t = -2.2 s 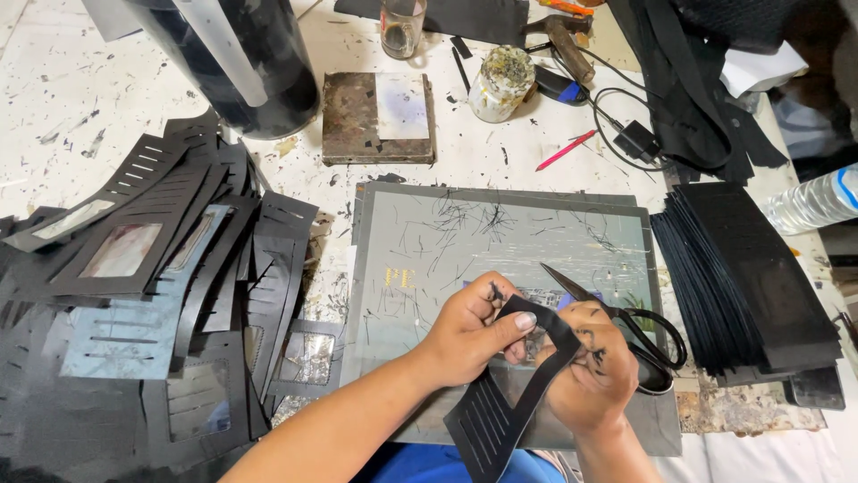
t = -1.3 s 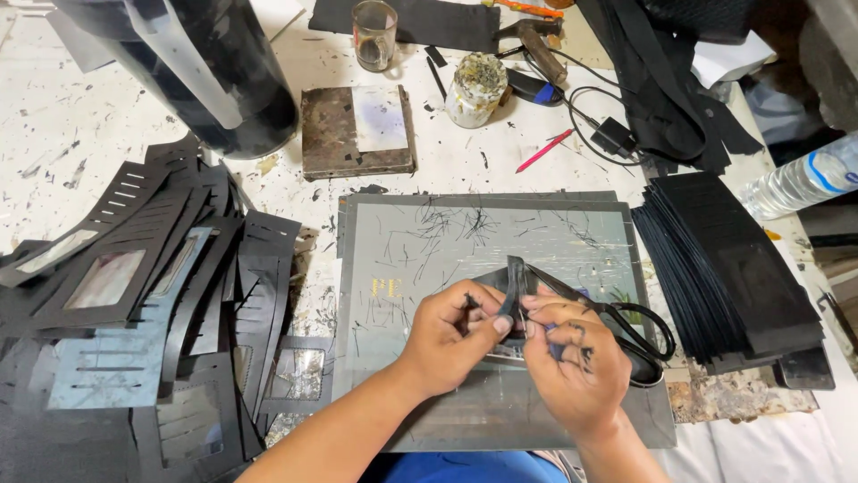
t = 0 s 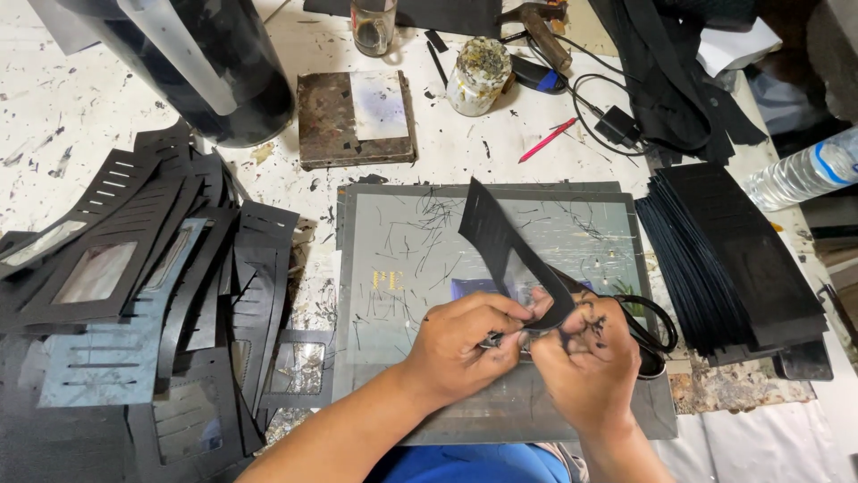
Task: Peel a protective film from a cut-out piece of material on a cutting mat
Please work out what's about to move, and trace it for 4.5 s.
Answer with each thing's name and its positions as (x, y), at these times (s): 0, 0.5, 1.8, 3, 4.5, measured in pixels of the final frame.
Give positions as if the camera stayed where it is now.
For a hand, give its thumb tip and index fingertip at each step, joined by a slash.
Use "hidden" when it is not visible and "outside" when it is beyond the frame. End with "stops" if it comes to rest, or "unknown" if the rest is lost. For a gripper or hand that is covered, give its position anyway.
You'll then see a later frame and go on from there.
black slotted leather panel with clear window: (512, 258) (516, 256) (522, 258) (533, 281) (531, 280)
left hand: (521, 336)/(516, 332) (517, 335)/(515, 335) (519, 339)/(521, 338) (507, 347)/(515, 348) (512, 350)/(513, 354)

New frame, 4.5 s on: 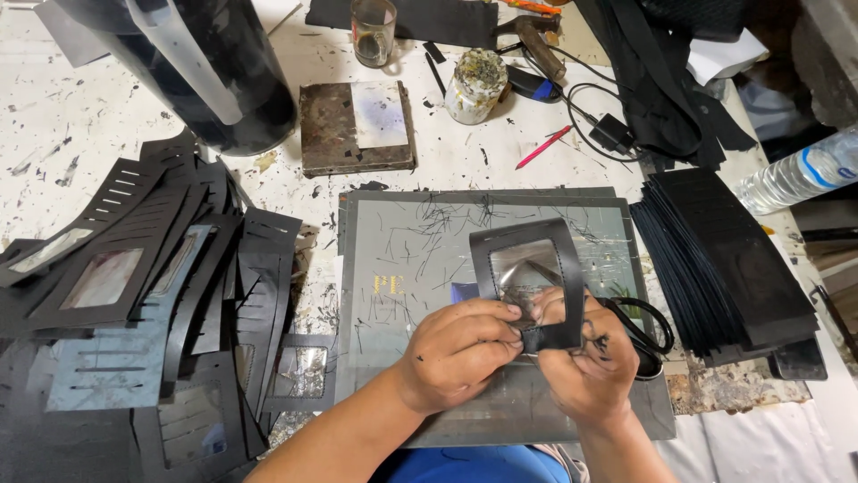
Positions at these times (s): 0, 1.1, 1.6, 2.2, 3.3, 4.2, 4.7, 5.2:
left hand: (510, 346)/(511, 350) (519, 347)/(513, 349) (518, 340)/(513, 346) (513, 335)/(508, 343) (513, 331)/(503, 342) (516, 329)/(505, 338) (510, 327)/(507, 337) (503, 320)/(501, 335)
right hand: (547, 331)/(575, 339) (549, 331)/(576, 341) (548, 331)/(577, 341) (545, 328)/(583, 346) (550, 332)/(569, 363) (555, 331)/(574, 357) (551, 339)/(566, 336) (547, 331)/(575, 332)

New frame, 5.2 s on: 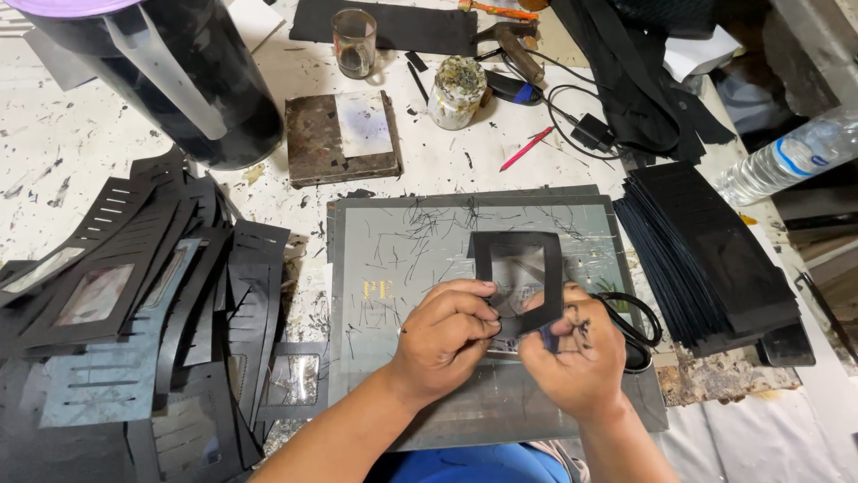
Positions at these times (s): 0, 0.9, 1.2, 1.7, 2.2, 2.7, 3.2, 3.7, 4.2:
right hand: (536, 328)/(562, 328) (532, 324)/(547, 322) (539, 325)/(550, 341) (546, 328)/(556, 348) (536, 328)/(529, 318) (533, 322)/(535, 319) (537, 330)/(535, 315) (524, 310)/(532, 332) (518, 322)/(531, 313)

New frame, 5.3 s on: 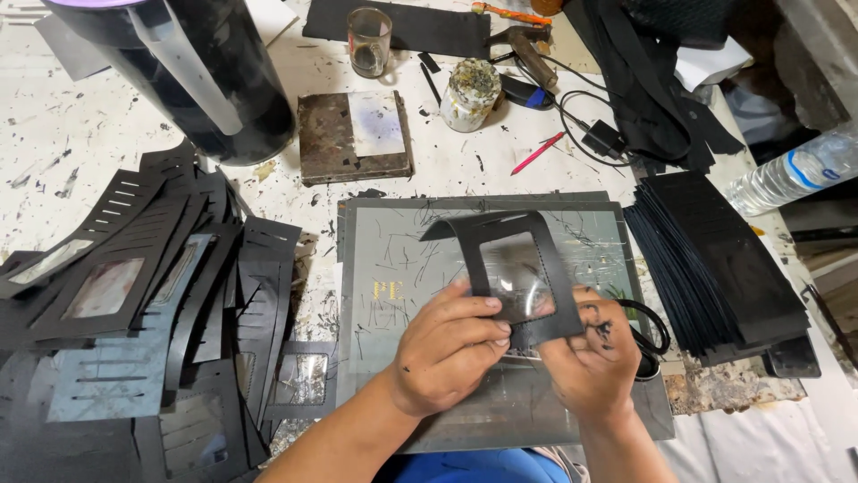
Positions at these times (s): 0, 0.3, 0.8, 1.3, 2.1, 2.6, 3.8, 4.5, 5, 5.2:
black slotted leather panel with clear window: (515, 271) (514, 300) (497, 322) (498, 329) (502, 324) (502, 334) (501, 356) (487, 342) stops
left hand: (503, 341)/(501, 346) (491, 310)/(478, 298) (474, 287)/(470, 294) (494, 312)/(478, 306) (478, 293)/(465, 291) (503, 324)/(490, 317) (491, 299)/(486, 302) (483, 294)/(476, 303) (486, 299)/(483, 301) (491, 303)/(488, 307)
right hand: (537, 315)/(562, 320) (557, 325)/(567, 313) (518, 308)/(531, 290) (518, 314)/(521, 311) (544, 321)/(552, 312) (527, 305)/(535, 309) (535, 302)/(556, 290) (496, 321)/(502, 302) (503, 299)/(513, 283) (517, 296)/(522, 293)

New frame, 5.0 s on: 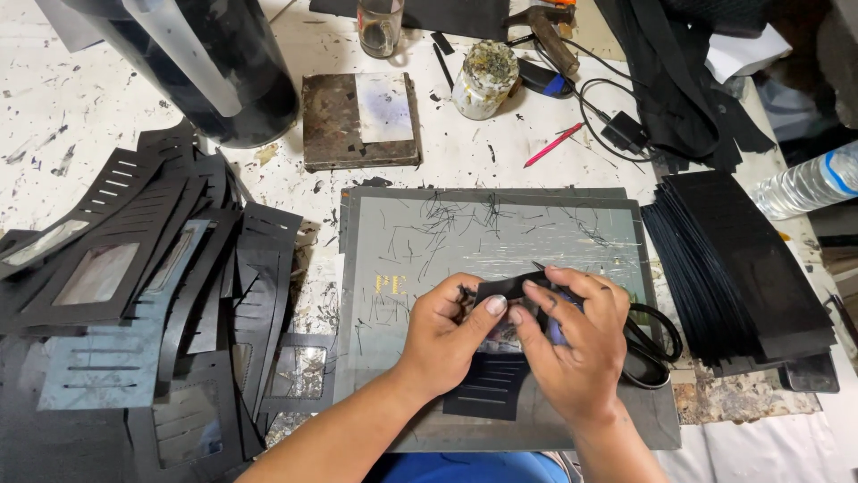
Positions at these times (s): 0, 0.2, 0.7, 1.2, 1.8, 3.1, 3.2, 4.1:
black slotted leather panel with clear window: (496, 349) (499, 347) (500, 344) (508, 338) (520, 312) (522, 314) stops
left hand: (499, 303)/(496, 304) (505, 306)/(500, 310) (501, 304)/(498, 300) (523, 327)/(519, 308) (499, 332)/(517, 335) (501, 337)/(521, 343) (500, 338)/(521, 342) (490, 332)/(517, 338)
right hand: (518, 303)/(529, 287) (533, 301)/(537, 298) (521, 316)/(545, 313) (535, 310)/(538, 304) (550, 327)/(553, 326) (559, 333)/(564, 333) (559, 332)/(562, 333) (596, 316)/(586, 303)

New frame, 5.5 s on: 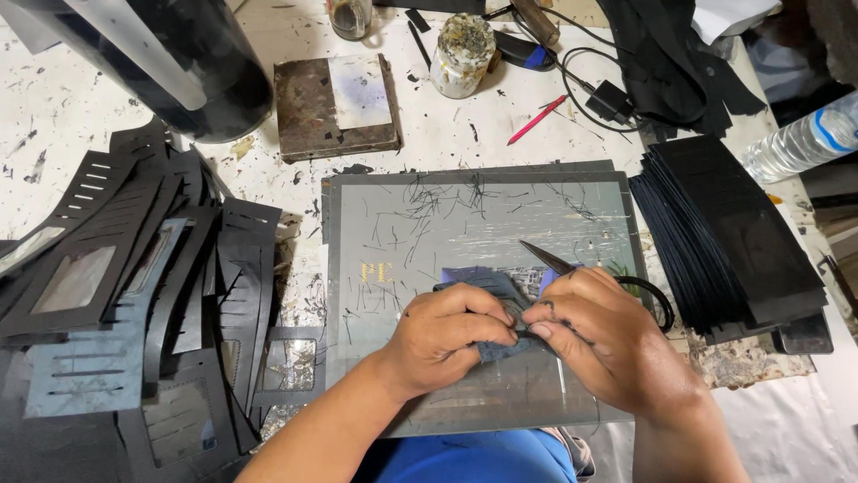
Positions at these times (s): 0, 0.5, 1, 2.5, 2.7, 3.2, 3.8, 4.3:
black slotted leather panel with clear window: (499, 309) (500, 308) (500, 308) (494, 343) stops
left hand: (473, 329)/(509, 340) (471, 332)/(511, 343) (484, 328)/(508, 343) (483, 336)/(492, 350) (483, 340)/(494, 349) stops
right hand: (540, 324)/(529, 319) (539, 327)/(527, 319) (542, 326)/(529, 316) (521, 342)/(528, 330) (522, 343)/(531, 329) (527, 339)/(552, 334) stops

